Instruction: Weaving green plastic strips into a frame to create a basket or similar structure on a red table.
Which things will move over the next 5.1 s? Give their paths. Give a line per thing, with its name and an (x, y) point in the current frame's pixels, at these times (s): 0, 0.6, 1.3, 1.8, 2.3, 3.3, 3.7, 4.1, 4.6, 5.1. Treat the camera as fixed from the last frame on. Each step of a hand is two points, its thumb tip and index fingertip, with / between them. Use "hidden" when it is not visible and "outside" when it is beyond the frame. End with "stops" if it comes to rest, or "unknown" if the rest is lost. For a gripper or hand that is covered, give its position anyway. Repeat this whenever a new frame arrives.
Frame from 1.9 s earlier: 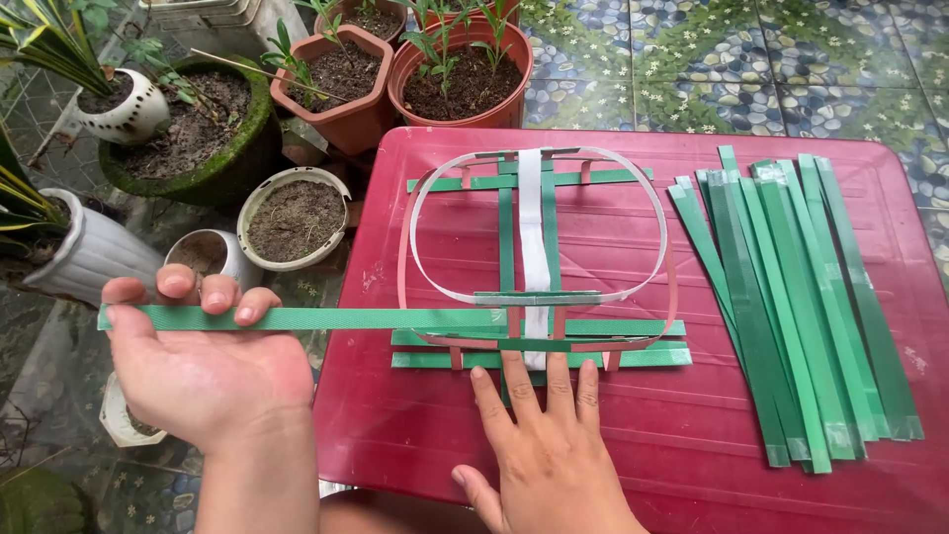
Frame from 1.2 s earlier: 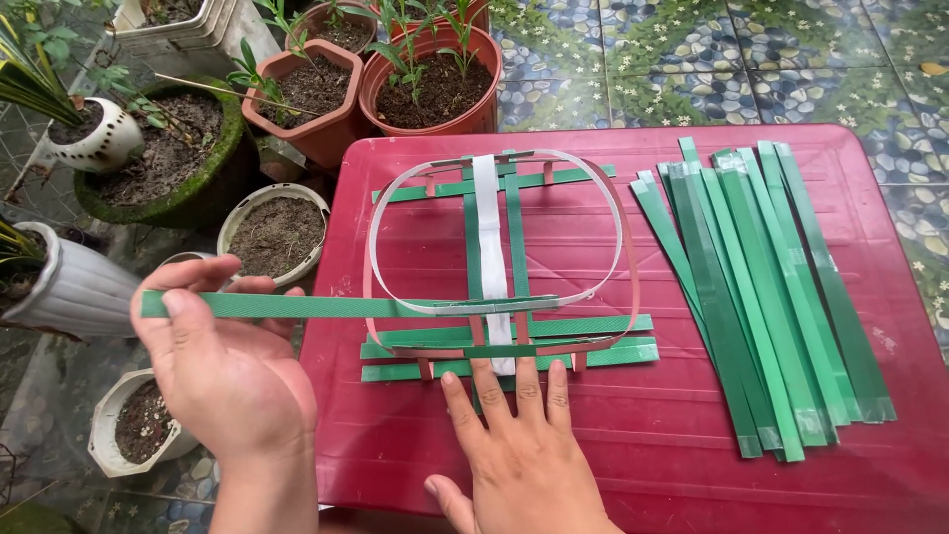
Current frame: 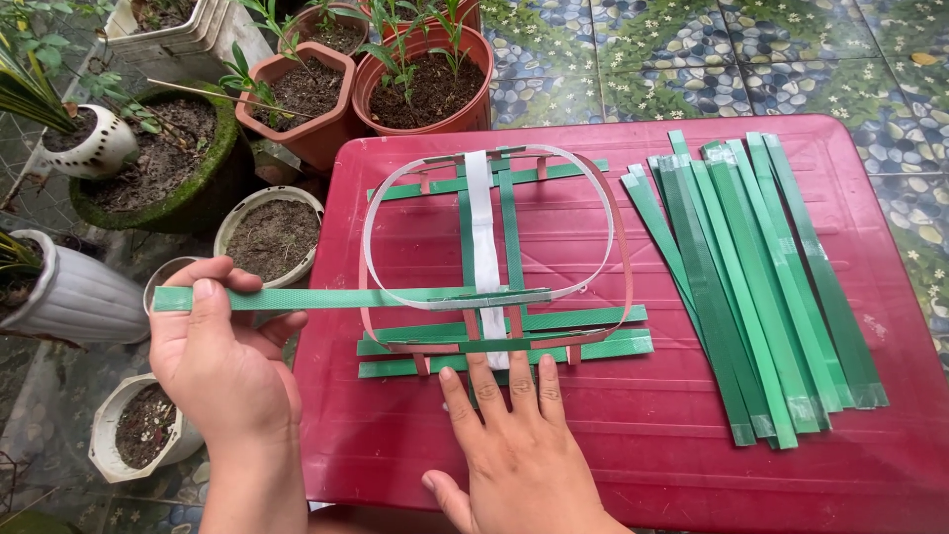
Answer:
green plastic strip: (338, 298) (443, 299) (521, 300) (522, 302) (514, 303) (512, 312) stops
left hand: (205, 286)/(221, 269) (337, 279)/(348, 266) (392, 298)/(376, 275) (468, 365)/(476, 340) (480, 359)/(471, 329) (480, 369)/(477, 351) (481, 369)/(480, 349) (480, 368)/(479, 350) (474, 366)/(473, 308) (428, 318)/(452, 282)
right hand: (427, 480)/(444, 373) (428, 479)/(449, 375) (429, 481)/(449, 375) (437, 483)/(457, 375) (438, 478)/(456, 381) (437, 480)/(456, 383) (438, 480)/(453, 380) (439, 480)/(454, 380) (516, 490)/(522, 476) (707, 317)/(733, 306)

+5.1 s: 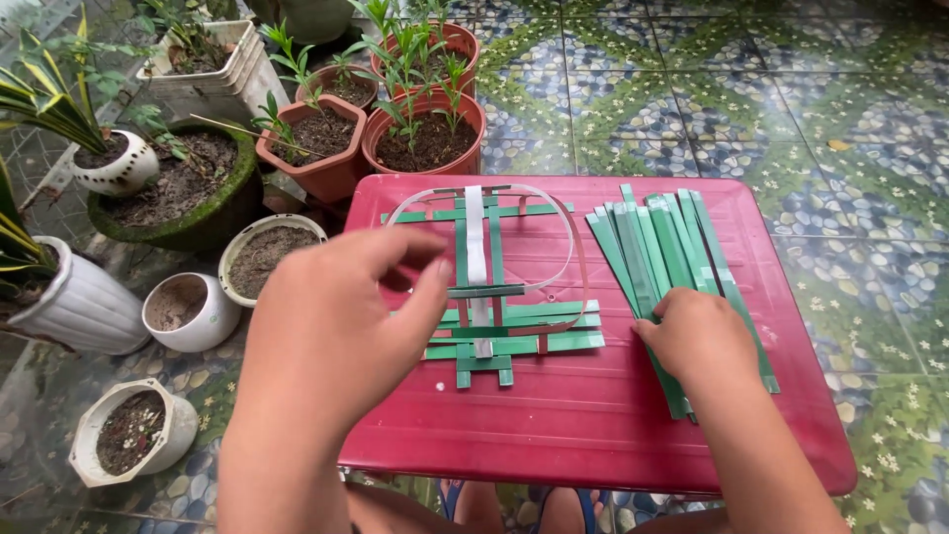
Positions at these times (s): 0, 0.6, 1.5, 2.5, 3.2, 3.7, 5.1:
green plastic strip: (648, 294) (632, 302) (702, 245) (640, 258) (605, 268) (598, 272) (472, 297)
left hand: (439, 273)/(453, 257) (334, 266)/(352, 254) (400, 281)/(412, 277) (420, 337)/(426, 351) (466, 388)/(456, 339) (466, 389)/(459, 342) (472, 385)/(442, 342)
right hand: (641, 325)/(662, 320) (637, 325)/(663, 324) (721, 254)/(715, 262) (683, 256)/(659, 253) (635, 269)/(627, 270) (682, 255)/(666, 259) (578, 298)/(586, 262)

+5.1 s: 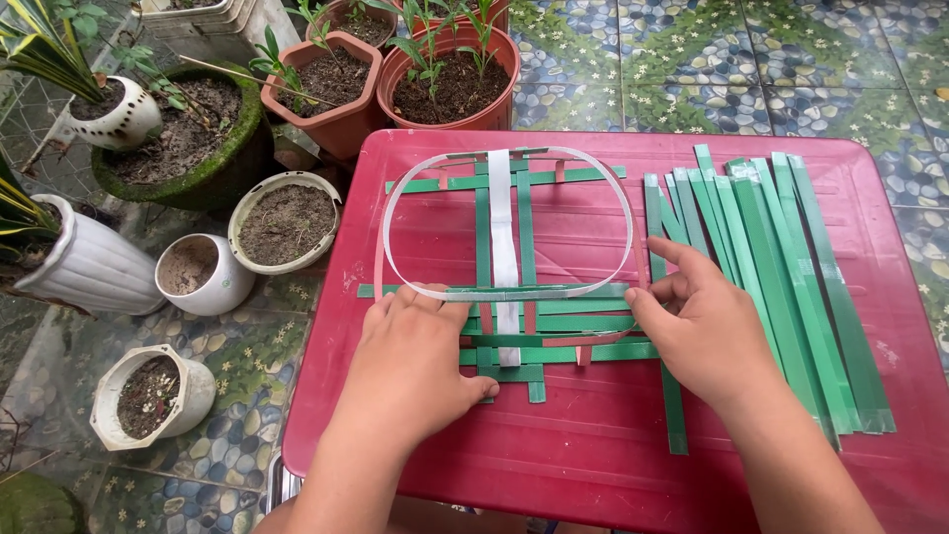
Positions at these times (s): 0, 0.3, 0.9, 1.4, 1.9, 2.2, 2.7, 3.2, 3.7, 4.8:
green plastic strip: (663, 311) (663, 311) (663, 311) (663, 311) (688, 318) (705, 292) (692, 314) (695, 319) (708, 316) (696, 334)
left hand: (496, 391)/(461, 336) (493, 392)/(470, 331) (494, 395)/(470, 327) (494, 394)/(460, 337) (491, 396)/(464, 352) (486, 409)/(453, 364) (490, 415)/(467, 371) (492, 416)/(464, 388) (515, 435)/(499, 379) (480, 405)/(461, 354)
right hand: (636, 293)/(647, 244) (686, 295)/(656, 255) (675, 309)/(648, 271) (667, 309)/(673, 293) (704, 339)/(705, 320) (714, 313)/(719, 327) (705, 309)/(676, 323) (684, 297)/(690, 334) (674, 306)/(729, 332) (658, 342)/(684, 365)

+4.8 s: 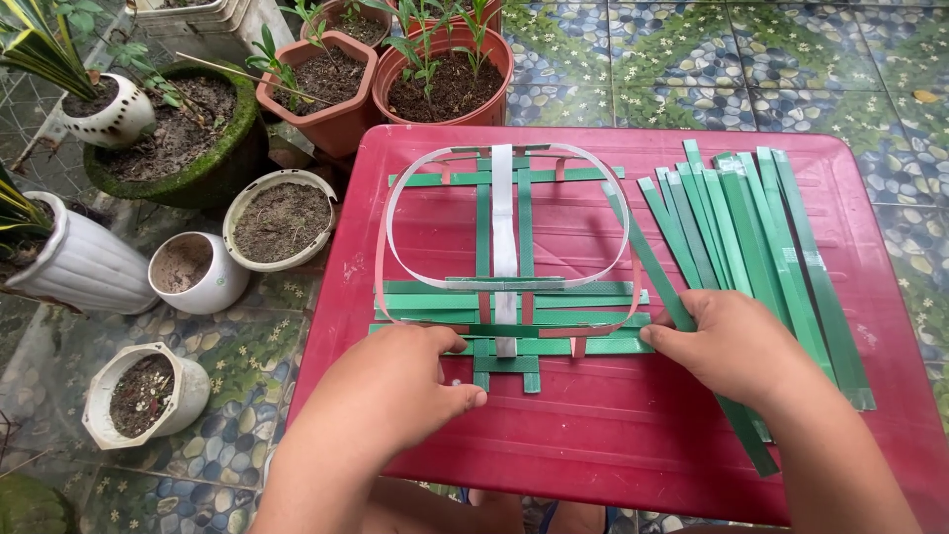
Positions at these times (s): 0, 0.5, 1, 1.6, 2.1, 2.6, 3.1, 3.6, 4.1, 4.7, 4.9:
green plastic strip: (684, 322) (683, 313) (686, 308) (688, 312) (684, 312) (682, 316) (688, 303) (680, 295) stops
left hand: (476, 393)/(456, 344) (455, 381)/(436, 377) (371, 333)/(330, 349) (377, 339)/(326, 344) (381, 335)/(346, 353) (386, 343)/(361, 356) (379, 333)/(369, 320) (365, 313)/(374, 319) (364, 305)/(384, 312) (379, 296)/(356, 332) (375, 293)/(362, 327)
right hand: (647, 331)/(673, 353) (647, 321)/(676, 347) (651, 320)/(715, 334) (652, 321)/(714, 337) (647, 317)/(704, 337) (643, 318)/(698, 343) (647, 302)/(692, 335) (646, 301)/(690, 327) stops

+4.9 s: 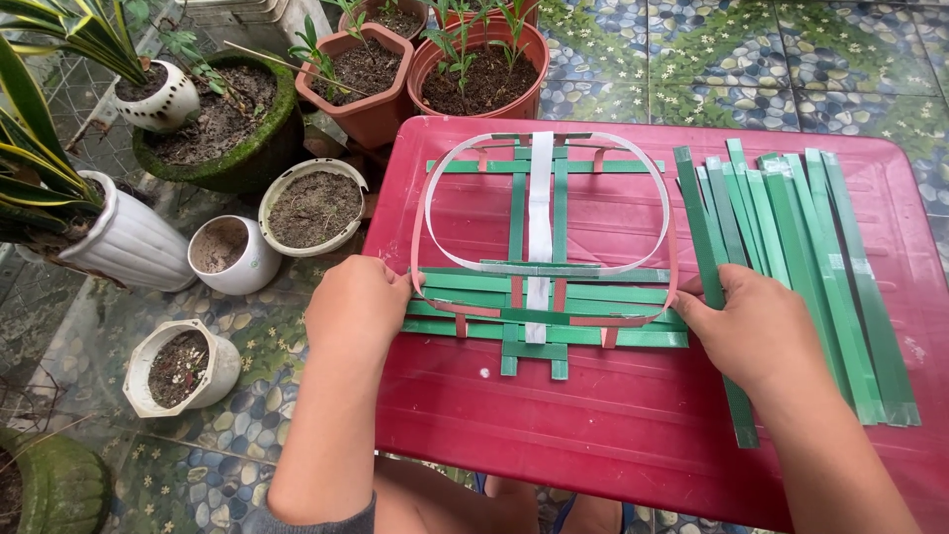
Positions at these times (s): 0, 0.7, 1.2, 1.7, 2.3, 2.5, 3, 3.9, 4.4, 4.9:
green plastic strip: (713, 294) (709, 284) (702, 293) (704, 295) (704, 294) (704, 294) (706, 295) (704, 295) (747, 265) (630, 337)
left hand: (407, 277)/(393, 310) (423, 282)/(409, 282) (418, 285)/(418, 274) (415, 286)/(421, 277) (410, 288)/(422, 279) (408, 288)/(423, 278) (404, 288)/(422, 278) (391, 292)/(420, 304) (413, 216)/(436, 193) (472, 281)/(480, 273)
right hand: (677, 296)/(722, 324) (675, 298)/(709, 301) (673, 294)/(673, 305) (670, 297)/(695, 325) (671, 298)/(689, 316) (668, 295)/(705, 324) (669, 296)/(713, 322) (668, 296)/(689, 306) (708, 280)/(713, 249) (644, 345)/(618, 294)

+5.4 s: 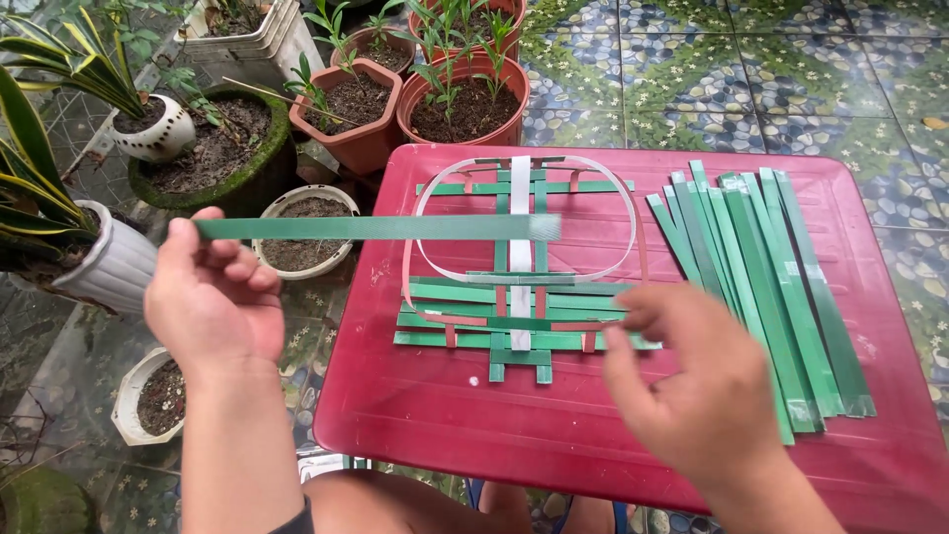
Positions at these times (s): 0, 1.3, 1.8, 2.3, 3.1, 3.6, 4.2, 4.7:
green plastic strip: (374, 227) (384, 241) (398, 239) (401, 245) (495, 265) (527, 266) (528, 263) (535, 264)
left hand: (180, 224)/(212, 216) (239, 220)/(278, 220) (274, 208)/(305, 212) (274, 199)/(305, 204) (384, 225)/(375, 266) (413, 242)/(424, 231) (418, 235)/(418, 239) (410, 241)/(425, 227)
right hand: (618, 332)/(622, 303) (546, 426)/(569, 430) stops

